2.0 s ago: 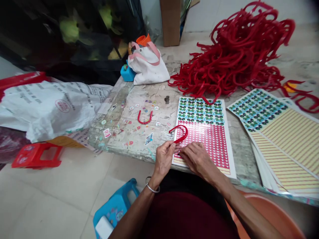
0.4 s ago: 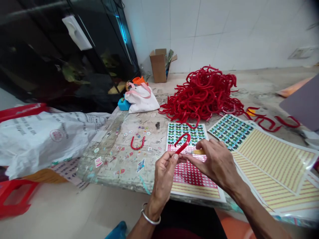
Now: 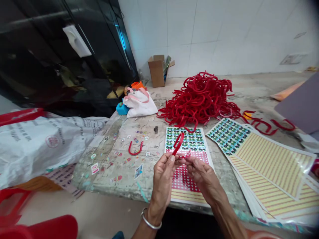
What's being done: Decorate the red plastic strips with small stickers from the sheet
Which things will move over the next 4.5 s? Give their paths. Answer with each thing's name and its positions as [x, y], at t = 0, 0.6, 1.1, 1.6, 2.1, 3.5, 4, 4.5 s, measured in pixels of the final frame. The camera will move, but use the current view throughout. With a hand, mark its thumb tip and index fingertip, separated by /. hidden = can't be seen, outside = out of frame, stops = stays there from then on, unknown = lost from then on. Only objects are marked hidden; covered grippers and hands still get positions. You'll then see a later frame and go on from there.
red curved plastic strip: [180, 141] [184, 155] [182, 158] [181, 158] [181, 158] [182, 160] [184, 165] [184, 166]
red dotted sticker strip: [185, 157] [199, 144] [192, 149] [191, 151] [191, 151] [195, 149] [200, 150] [194, 152]
left hand: [175, 157]/[177, 157] [181, 167]/[185, 170] [183, 168]/[185, 172] [183, 169]/[185, 172] [181, 166]/[184, 173] [180, 168]/[183, 175] [187, 166]/[189, 175] [185, 174]/[189, 178]
right hand: [194, 162]/[189, 161] [191, 159]/[190, 161] [186, 159]/[185, 159] [185, 160]/[185, 161] [184, 160]/[184, 161] [189, 155]/[186, 157] [186, 164]/[184, 166] [187, 161]/[185, 160]

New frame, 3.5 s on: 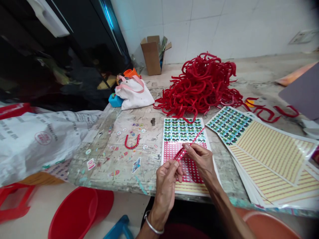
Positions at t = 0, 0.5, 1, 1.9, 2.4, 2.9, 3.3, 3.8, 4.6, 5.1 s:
red curved plastic strip: [180, 153] [182, 159] [182, 160] [183, 161] [182, 167] [181, 165] [182, 158] [184, 159] [179, 162] [125, 144]
red dotted sticker strip: [194, 141] [199, 143] [193, 144] [187, 157] [185, 164] [184, 163] [186, 153] [185, 159] [183, 171] hidden
left hand: [178, 162]/[181, 170] [185, 161]/[188, 169] [183, 168]/[188, 172] [185, 171]/[191, 172] [187, 172]/[189, 175] [188, 169]/[190, 168] [184, 170]/[186, 176] [185, 173]/[191, 169] [184, 178]/[189, 178] [139, 155]/[138, 148]
right hand: [187, 147]/[184, 150] [185, 157]/[183, 160] [186, 154]/[183, 153] [185, 161]/[182, 160] [187, 163]/[183, 162] [187, 160]/[184, 162] [185, 161]/[189, 144] [184, 169]/[186, 148] [184, 160]/[183, 154] [189, 133]/[188, 129]

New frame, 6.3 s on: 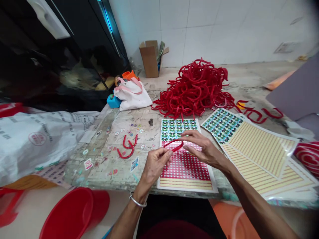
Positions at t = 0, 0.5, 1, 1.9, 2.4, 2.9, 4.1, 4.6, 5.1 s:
red curved plastic strip: [178, 144] [164, 153] [164, 156] [164, 156] [164, 155] [169, 153] [169, 143] [172, 153] [172, 152]
red dotted sticker strip: hidden hidden hidden hidden [172, 173] [222, 166] [175, 157] [181, 151] [186, 142]
small yellow craft knife: [190, 155] [187, 156] hidden hidden [178, 167] [217, 149] hidden hidden hidden
left hand: [172, 152]/[172, 158] [159, 168]/[160, 168] [158, 173]/[160, 172] [159, 172]/[160, 171] [159, 172]/[161, 171] [163, 170]/[165, 171] [168, 158]/[170, 158] [172, 162]/[175, 164] [173, 162]/[176, 163]
right hand: [189, 148]/[182, 143] [189, 158]/[188, 158] [168, 174]/[164, 175] [167, 174]/[166, 176] [177, 168]/[178, 169] [205, 151]/[205, 150] [181, 158]/[182, 158] [179, 156]/[178, 157] [178, 155]/[177, 155]

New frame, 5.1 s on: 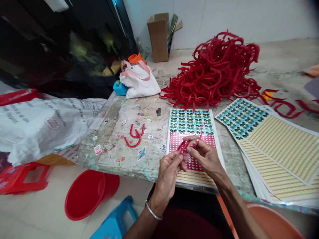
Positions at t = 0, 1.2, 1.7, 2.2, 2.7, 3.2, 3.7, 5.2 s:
red curved plastic strip: [183, 145] [182, 147] [183, 146] [182, 148] [184, 150] [189, 159] [189, 154] [193, 155]
red dotted sticker strip: [199, 135] [201, 137] [211, 141] [206, 136] [202, 140] [206, 141] [203, 140] [195, 158]
left hand: [183, 155]/[186, 157] [184, 155]/[185, 161] [184, 154]/[185, 161] [184, 157]/[185, 164] [184, 161]/[186, 166] [190, 158]/[194, 162] [191, 164]/[195, 167] [195, 169]/[197, 175]
right hand: [189, 148]/[188, 148] [187, 150]/[186, 150] [188, 151]/[185, 148] [190, 147]/[187, 146] [192, 148]/[190, 149] [191, 154]/[188, 157] [195, 151]/[193, 151] [201, 158]/[198, 156]

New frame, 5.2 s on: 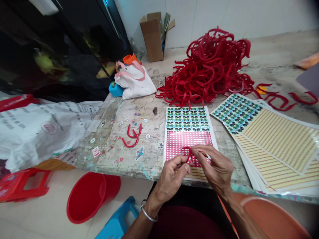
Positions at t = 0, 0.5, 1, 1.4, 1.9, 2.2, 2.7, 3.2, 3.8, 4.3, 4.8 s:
red curved plastic strip: [188, 151] [188, 151] [189, 155] [186, 147] [185, 151] [185, 151] [186, 153] [133, 136] [134, 143] stops
red curved plastic strip: hidden hidden hidden hidden hidden hidden hidden hidden [187, 104] [211, 88] [187, 124]
red dotted sticker strip: [190, 155] [190, 154] [190, 159] [190, 144] [190, 150] [188, 154] [191, 161] hidden hidden hidden hidden
left hand: [190, 165]/[192, 170] [190, 164]/[192, 168] [190, 166]/[193, 164] [188, 161]/[192, 161] [189, 166]/[195, 162] [190, 165]/[195, 162] [191, 171]/[196, 170] [138, 146]/[141, 139] [158, 154]/[161, 150] [172, 147]/[174, 146] [175, 146]/[178, 145]
right hand: [196, 154]/[192, 152] [196, 153]/[193, 151] [192, 152]/[190, 154] [189, 155]/[194, 135] [189, 159]/[190, 142] [187, 157]/[189, 144] [193, 148]/[191, 145] [184, 148]/[181, 147] [187, 109]/[185, 110] [208, 104]/[204, 101] [191, 137]/[189, 142]

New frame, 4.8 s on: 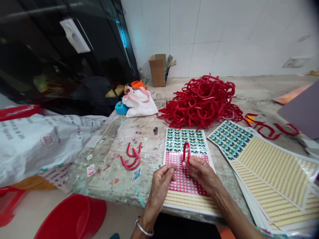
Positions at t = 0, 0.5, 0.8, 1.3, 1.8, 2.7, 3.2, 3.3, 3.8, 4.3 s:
red curved plastic strip: [186, 147] [185, 148] [187, 150] [163, 159] [167, 166] stops
small yellow craft knife: hidden hidden hidden [197, 178] [195, 179] hidden hidden hidden [182, 183] hidden
left hand: [175, 169]/[177, 168] [173, 168]/[181, 173] [175, 173]/[179, 175] [161, 174]/[161, 173] [162, 185]/[164, 185] [163, 187]/[163, 185] [164, 185]/[163, 184] [164, 185]/[164, 184] [164, 185]/[164, 185] [164, 186]/[166, 187]
right hand: [190, 160]/[188, 166] [198, 170]/[196, 177] [199, 171]/[195, 177] [201, 180]/[198, 174] [197, 182]/[197, 179] [189, 192]/[186, 190] [172, 187]/[171, 188] [172, 186]/[170, 188] [181, 183]/[182, 184] unknown

